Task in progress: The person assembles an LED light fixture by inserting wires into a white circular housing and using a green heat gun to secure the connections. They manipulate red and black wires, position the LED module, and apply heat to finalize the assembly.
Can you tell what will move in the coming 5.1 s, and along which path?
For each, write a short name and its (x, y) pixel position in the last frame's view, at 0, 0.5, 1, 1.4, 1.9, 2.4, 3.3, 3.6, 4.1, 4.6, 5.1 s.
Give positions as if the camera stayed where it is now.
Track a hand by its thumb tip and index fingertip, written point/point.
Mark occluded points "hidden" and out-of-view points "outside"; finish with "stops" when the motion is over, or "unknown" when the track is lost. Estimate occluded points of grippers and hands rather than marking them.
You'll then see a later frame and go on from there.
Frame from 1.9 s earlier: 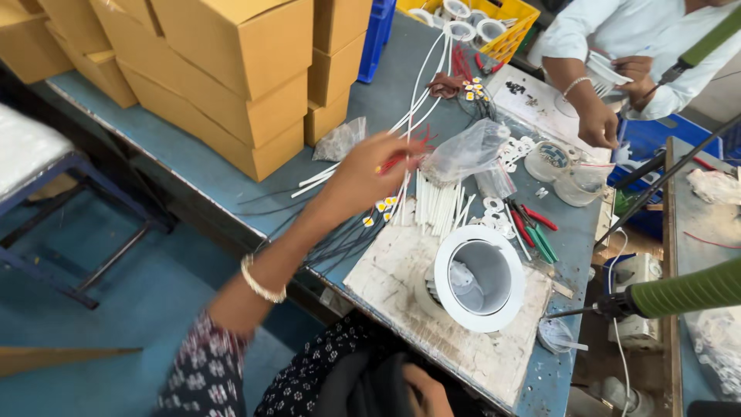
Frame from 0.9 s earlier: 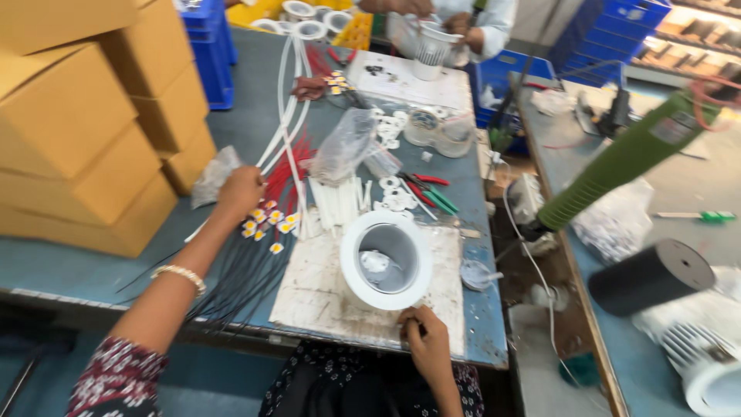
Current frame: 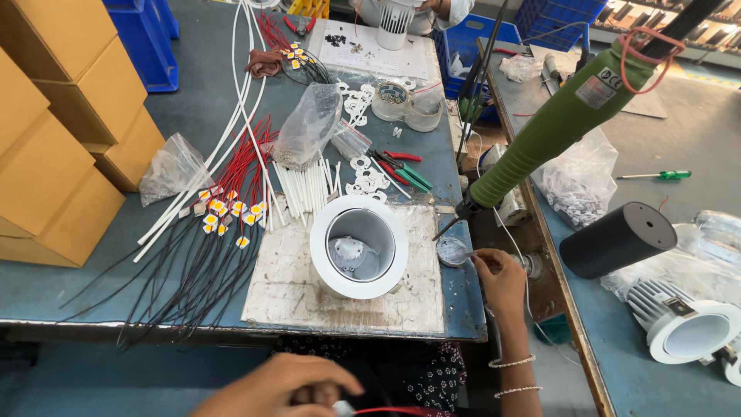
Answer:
LED chip with red and black wires: (344, 408) (397, 339) (396, 330) (398, 330) (401, 327) (402, 322) stops
thin paste applicator stick: (468, 255) (471, 249) (465, 252) (470, 250) (476, 256) (485, 255) (411, 329) stops
left hand: (330, 416)/(348, 393) (390, 340)/(404, 334) (391, 331)/(398, 323) (392, 332)/(399, 323) (393, 324)/(401, 318) (392, 322)/(397, 311) (390, 319)/(397, 296) stops
right hand: (473, 259)/(478, 252) (476, 253)/(476, 249) (469, 253)/(468, 250) (476, 251)/(474, 246) (490, 256)/(484, 258) (496, 261)/(494, 259) (419, 342)/(421, 333) (413, 350)/(414, 340) (419, 363)/(416, 348) (421, 346)/(422, 337) (422, 346)/(423, 338)

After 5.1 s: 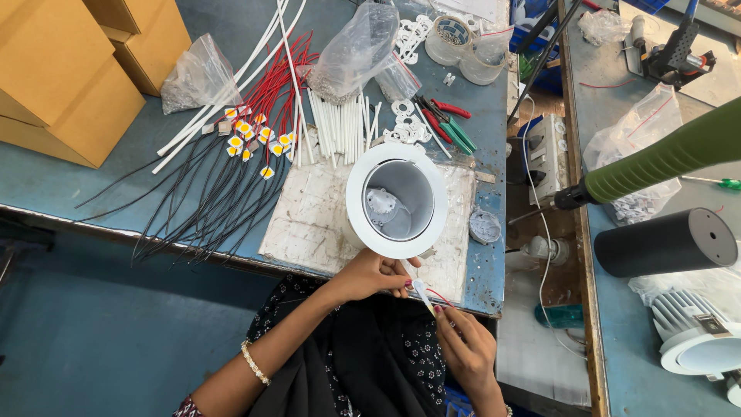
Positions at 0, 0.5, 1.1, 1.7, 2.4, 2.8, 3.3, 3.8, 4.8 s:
LED chip with red and black wires: (418, 285) (420, 284) (417, 282) (421, 281) (422, 286) (421, 285) (418, 289) (433, 295) (391, 203)
thin paste applicator stick: (426, 300) (430, 299) (422, 298) (440, 290) (438, 296) (460, 275) (491, 247) stops
left hand: (408, 283)/(416, 266) (409, 282)/(416, 265) (406, 278)/(417, 262) (411, 278)/(417, 262) (409, 280)/(417, 263) (410, 282)/(416, 266) (408, 285)/(415, 271) (404, 314)/(430, 300) (348, 210)/(366, 195)
right hand: (438, 318)/(442, 310) (438, 314)/(443, 309) (425, 324)/(428, 318) (454, 307)/(451, 306) (455, 305)/(447, 308) (491, 288)/(489, 293) (516, 253)/(510, 239) (464, 323)/(438, 297) (407, 226)/(382, 205)

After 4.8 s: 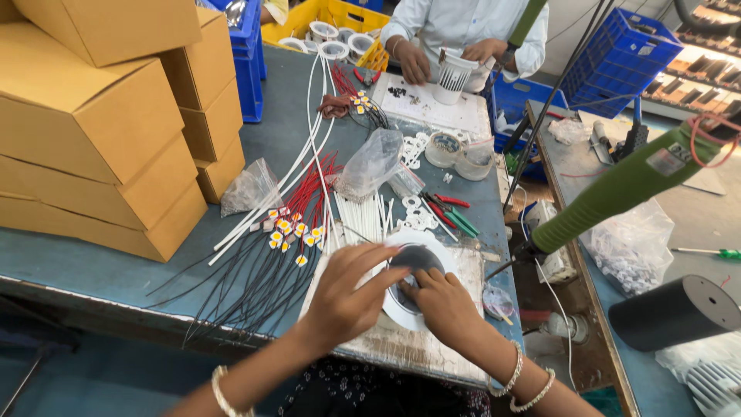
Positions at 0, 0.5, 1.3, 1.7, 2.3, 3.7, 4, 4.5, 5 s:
LED chip with red and black wires: (410, 279) (402, 286) (402, 286) (402, 286) (402, 286) (395, 291) stops
white plastic LED holder ring: hidden hidden (417, 198) (398, 276) hidden (401, 302) stops
left hand: (376, 286)/(390, 273) (353, 311)/(349, 290) (352, 305)/(352, 289) (355, 308)/(354, 293) (433, 304)/(439, 281) (388, 292)/(395, 288) stops
right hand: (425, 299)/(402, 282) (420, 194)/(426, 190) (429, 204)/(434, 203) (395, 279)/(403, 276) (432, 334)/(428, 336) (430, 315)/(431, 311) stops

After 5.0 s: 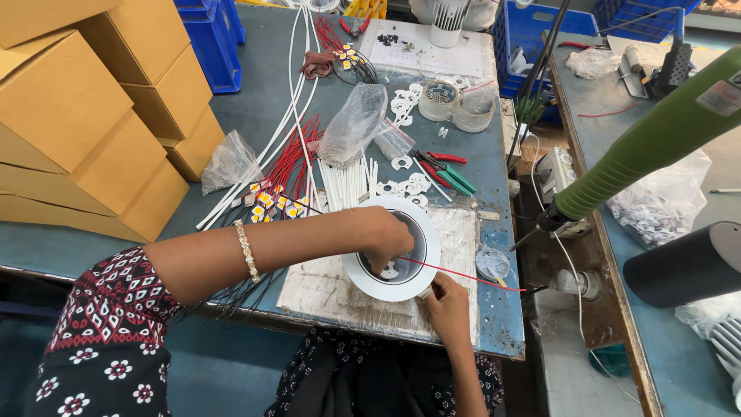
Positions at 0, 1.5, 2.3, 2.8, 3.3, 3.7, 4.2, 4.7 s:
left hand: (371, 268)/(379, 259) (385, 251)/(381, 253) (387, 252)/(381, 254) (384, 251)/(381, 254) (383, 251)/(380, 254) (385, 250)/(381, 252) (390, 253)/(382, 254) (391, 245)/(390, 244)

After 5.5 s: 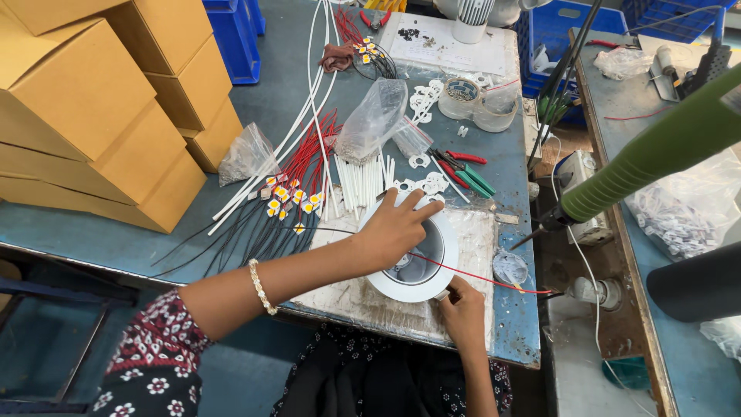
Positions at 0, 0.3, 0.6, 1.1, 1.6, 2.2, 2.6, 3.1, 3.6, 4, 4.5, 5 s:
white circular light housing: (409, 250) (410, 249) (412, 248) (419, 265) (418, 266) (408, 261) stops
small screw: hidden hidden hidden hidden hidden hidden (460, 273) (461, 276) (488, 286) (480, 291) (501, 281) (508, 247)
left hand: (405, 244)/(406, 238) (398, 250)/(398, 241) (399, 245)/(401, 236) (400, 261)/(403, 252) (396, 261)/(402, 252) (399, 256)/(403, 247) (397, 266)/(401, 247) (396, 263)/(401, 249) (395, 262)/(400, 249) (396, 256)/(399, 249) stops
right hand: (436, 289)/(438, 276) (431, 292)/(439, 268) (400, 298)/(404, 285) (411, 302)/(417, 289) (409, 310)/(413, 293) (421, 309)/(437, 278) (461, 278)/(462, 272) (468, 279)/(465, 274) (494, 284)/(488, 280) (486, 289)/(485, 282) (509, 278)/(506, 270) (510, 248)/(511, 246)

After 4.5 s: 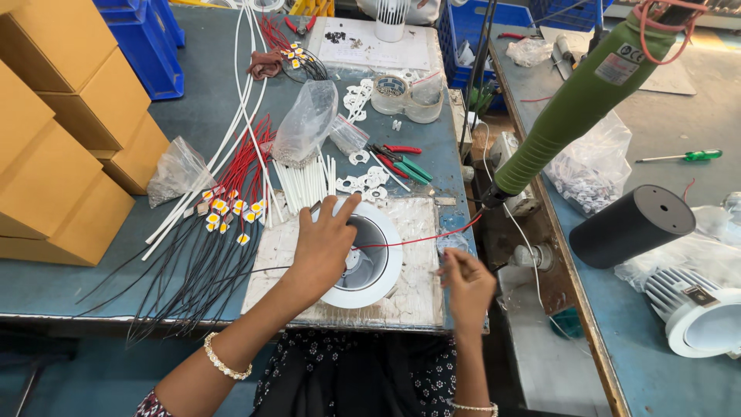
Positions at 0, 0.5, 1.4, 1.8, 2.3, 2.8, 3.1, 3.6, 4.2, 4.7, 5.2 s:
green electric screwdriver: (573, 110) (573, 110) (551, 77) (579, 112) (567, 124) (563, 110) (560, 116) (564, 111) (624, 182) (564, 230) (463, 219)
small screw: (441, 259) (444, 227) (436, 215) hidden hidden hidden hidden hidden hidden hidden hidden
right hand: (447, 256)/(445, 249) (445, 229)/(447, 226) (437, 216)/(442, 218) (461, 240)/(468, 237) (457, 249)/(459, 245) (446, 249)/(447, 249) (439, 249)/(445, 250) (458, 250)/(464, 238) (690, 181)/(595, 194) (677, 270)/(527, 232) (503, 259)/(429, 210)

